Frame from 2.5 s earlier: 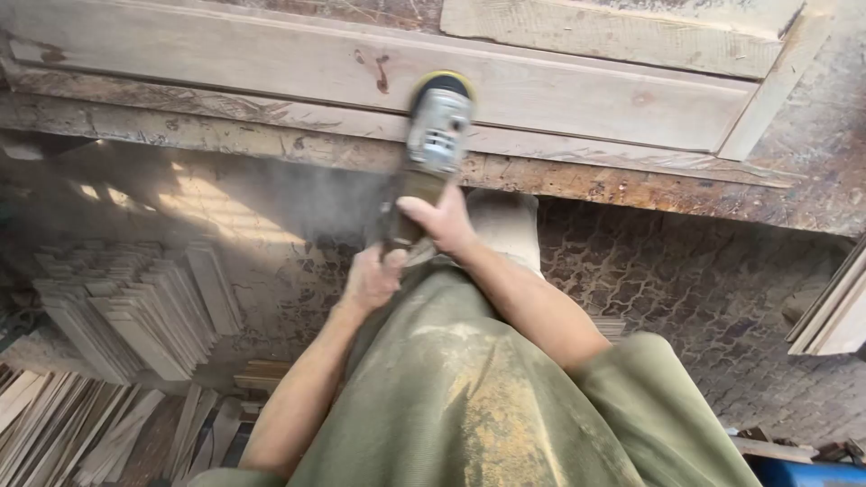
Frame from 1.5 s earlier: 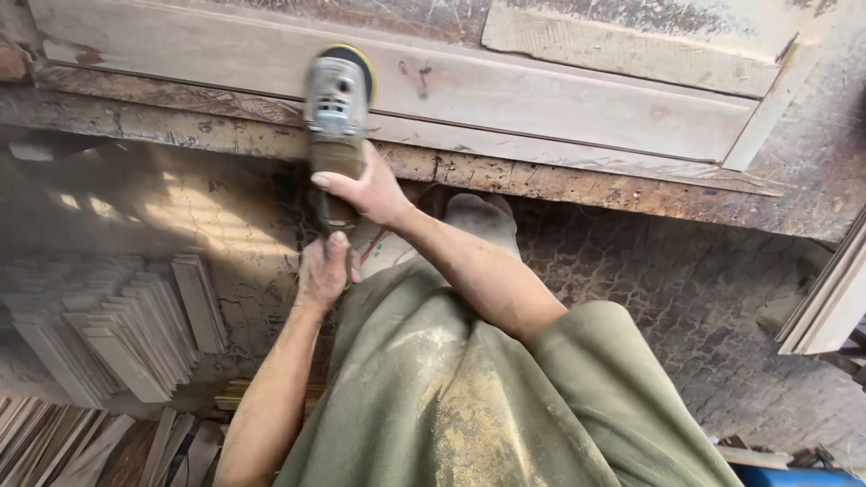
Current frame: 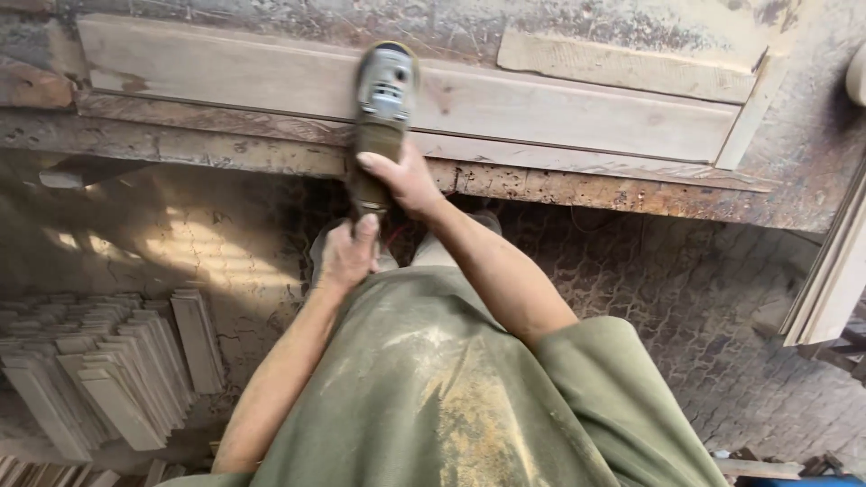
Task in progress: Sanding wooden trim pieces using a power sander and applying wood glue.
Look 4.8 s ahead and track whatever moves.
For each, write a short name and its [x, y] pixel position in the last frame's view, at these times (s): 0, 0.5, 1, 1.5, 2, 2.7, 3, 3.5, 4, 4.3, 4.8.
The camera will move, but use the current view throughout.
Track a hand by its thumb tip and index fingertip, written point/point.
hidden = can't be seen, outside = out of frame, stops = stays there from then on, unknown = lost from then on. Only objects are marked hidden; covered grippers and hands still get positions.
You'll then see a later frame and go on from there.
angle grinder sander with yellow disc: [380, 129] [449, 149] [650, 188] [314, 122] [75, 96] [92, 119] [192, 133] [208, 153] [141, 152] [325, 174] [402, 171]
left hand: [378, 218]/[378, 259] [440, 236]/[425, 268] [613, 236]/[565, 236] [299, 209]/[297, 233] [102, 194]/[142, 248] [106, 204]/[143, 255] [174, 225]/[203, 255] [180, 237]/[200, 266] [148, 228]/[174, 269] [310, 255]/[306, 282] [350, 243]/[344, 257]
right hand: [353, 163]/[361, 144] [425, 185]/[433, 166] [642, 189]/[623, 177] [286, 157]/[297, 138] [60, 144]/[83, 115] [58, 168]/[81, 132] [150, 172]/[167, 152] [174, 187]/[188, 173] [113, 196]/[138, 168] [293, 210]/[305, 194] [398, 184]/[396, 192]

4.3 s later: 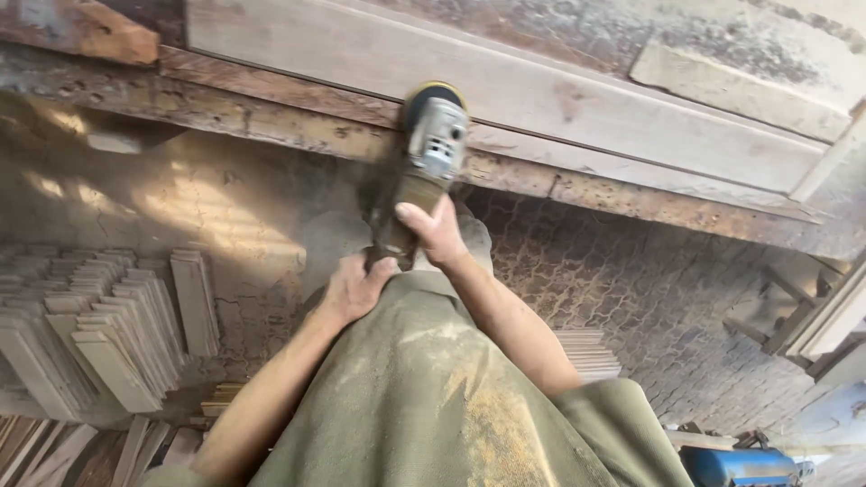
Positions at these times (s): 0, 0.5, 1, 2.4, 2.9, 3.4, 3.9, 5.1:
angle grinder sander with yellow disc: [425, 173] [513, 183] [208, 111] [659, 194] [545, 196] [382, 361] [485, 413] outside
left hand: [406, 260]/[387, 281] [464, 255]/[434, 261] [243, 218]/[267, 244] [589, 270]/[557, 263] [496, 264]/[497, 289] [455, 373]/[447, 367] [522, 413]/[504, 401] [688, 372]/[654, 350]
right hand: [394, 211]/[403, 193] [502, 192]/[498, 198] [182, 172]/[202, 132] [630, 207]/[623, 192] [520, 229]/[521, 203] [402, 410]/[398, 364] [511, 481]/[503, 421] [783, 370]/[826, 324]

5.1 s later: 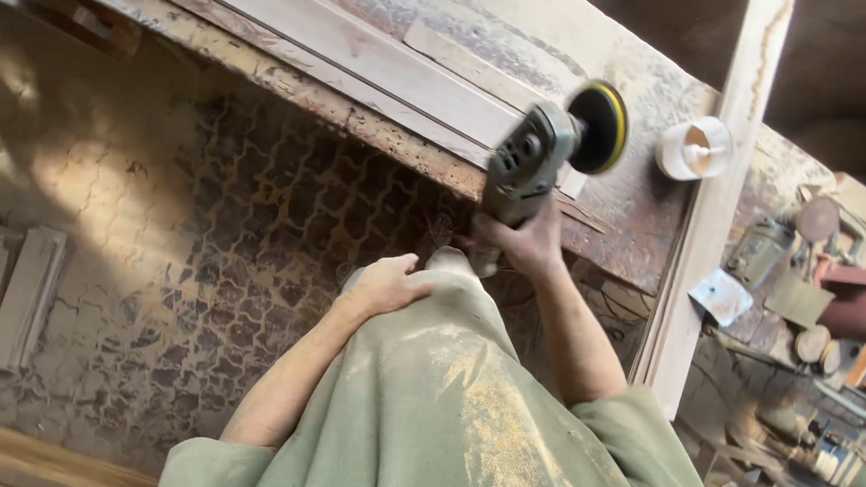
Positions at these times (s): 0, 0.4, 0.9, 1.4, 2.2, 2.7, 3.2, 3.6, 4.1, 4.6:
angle grinder sander with yellow disc: [525, 176] [606, 202] [660, 204] [616, 145] stops
small white glue bottle: [695, 154] [695, 154] [695, 154] [695, 154] [647, 110] [640, 106] [484, 121] [354, 102] [331, 88] [325, 85]
white plastic tub of sawdust: [694, 149] [694, 149] [694, 149] [694, 149] [656, 66] [660, 87] stops
left hand: [433, 286]/[413, 273] [395, 280]/[371, 286] [417, 244]/[394, 238] [432, 231]/[410, 225] [495, 139]/[482, 124] [484, 121]/[470, 125] [490, 131]/[485, 125] [361, 94]/[356, 105] [335, 83]/[324, 83] [330, 76]/[322, 80]
right hand: [468, 218]/[501, 174] [573, 233]/[608, 211] [613, 231]/[641, 224] [721, 141]/[722, 144] [660, 86]/[661, 94] [678, 103]/[678, 112] [513, 102]/[513, 106] [462, 126]/[467, 129] [455, 108]/[463, 123] [459, 109]/[468, 124]

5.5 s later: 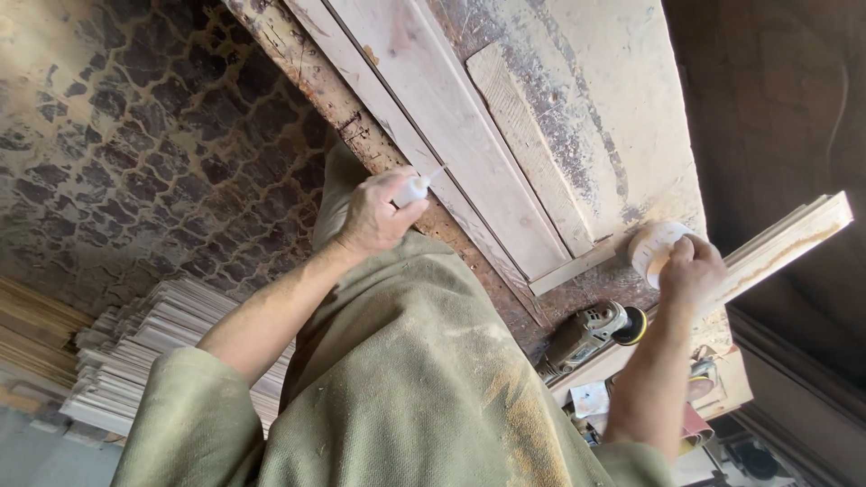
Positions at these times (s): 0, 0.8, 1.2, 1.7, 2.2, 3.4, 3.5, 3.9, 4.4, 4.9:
angle grinder sander with yellow disc: [585, 338] [585, 338] [585, 338] [585, 338] [585, 338] [585, 338] [585, 338] [585, 338] [591, 344] [519, 337]
small white glue bottle: [411, 192] [392, 197] [388, 186] [235, 110] [132, 12] [547, 367] [583, 383] [582, 344] stops
left hand: [424, 198]/[421, 190] [394, 202]/[395, 183] [390, 199]/[388, 176] [248, 129]/[250, 99] [149, 37]/outside [446, 295]/[457, 276] [445, 283]/[446, 261] [438, 297]/[427, 275] [437, 304]/[423, 286] [487, 351]/[487, 315]
right hand: [692, 245]/[688, 241] [660, 257]/[657, 261] [628, 267]/[626, 270] [385, 88]/[389, 64] [211, 53]/outside [540, 351]/[553, 356] [578, 371]/[589, 375] [580, 341]/[591, 345] [548, 338]/[575, 338] [458, 350]/[504, 316]

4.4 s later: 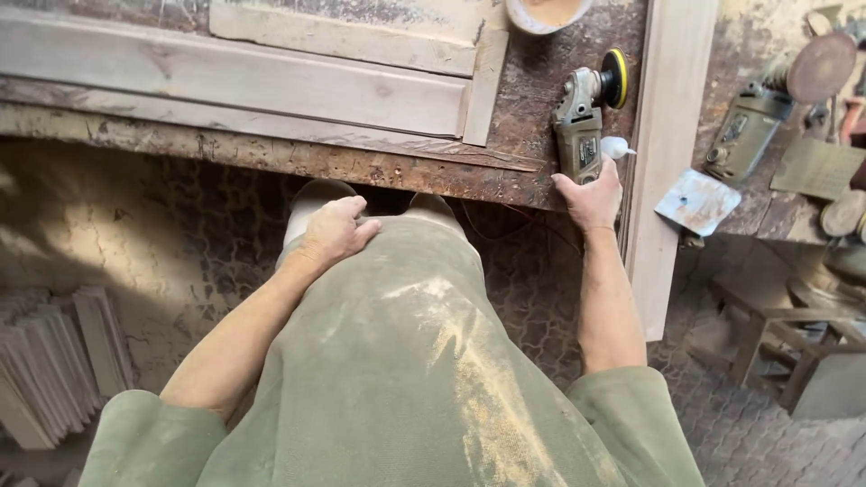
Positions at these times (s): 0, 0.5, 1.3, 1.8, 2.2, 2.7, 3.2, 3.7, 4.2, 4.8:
angle grinder sander with yellow disc: [580, 139] [329, 160] outside [187, 136] [116, 127] [159, 145] [117, 134] [19, 99] [126, 96] [167, 115]
left hand: [379, 224]/[358, 219] [363, 208]/[359, 182] [53, 162]/[3, 126] [214, 187]/[188, 165] [161, 168]/[129, 150] [188, 192]/[163, 172] [158, 183]/[126, 162] [86, 141]/[47, 122] [168, 153]/[141, 134] [195, 157]/[165, 125]
right hand: [553, 179]/[593, 156] [352, 230]/[370, 170] [206, 239]/[189, 179] [373, 130]/[394, 80] [373, 130]/[396, 81] [375, 130]/[395, 80] [375, 129]/[394, 79] [371, 130]/[396, 80] [382, 137]/[402, 86] [380, 135]/[406, 87]

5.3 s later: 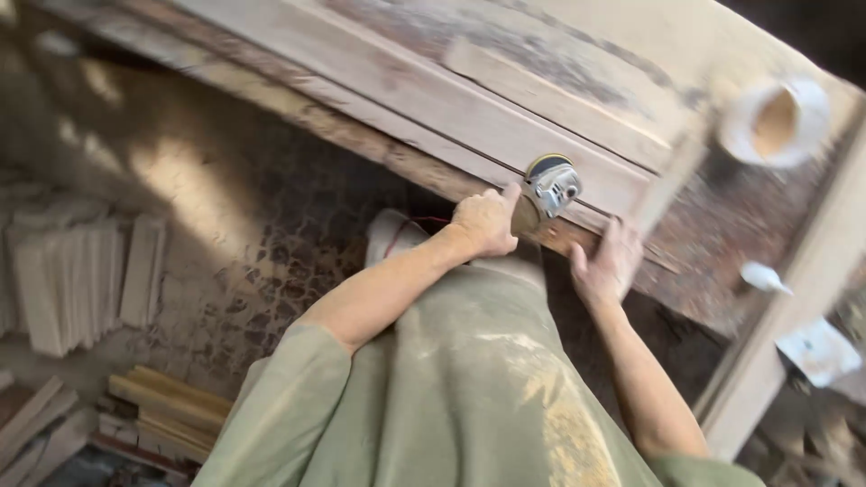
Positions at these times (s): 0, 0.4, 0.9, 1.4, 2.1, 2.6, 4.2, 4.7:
angle grinder sander with yellow disc: [536, 200] [295, 95] [92, 36] [157, 117] [465, 278] [438, 365] hidden hidden
long pale wooden trim board: [386, 74] [386, 74] [386, 74] [386, 74] [371, 61] [363, 60] [281, 354] [264, 393]
left hand: [510, 237]/[504, 196] [299, 137]/[277, 106] [114, 54]/[128, 50] [160, 142]/[189, 106] [391, 68]/[377, 32] [378, 81]/[330, 41] [269, 367]/[291, 375] [259, 404]/[292, 390]
right hand: [569, 243]/[611, 214] [515, 253]/[551, 232] [327, 170]/[338, 126] [252, 231]/[275, 188] [419, 350]/[429, 351] [411, 374]/[416, 378] unknown

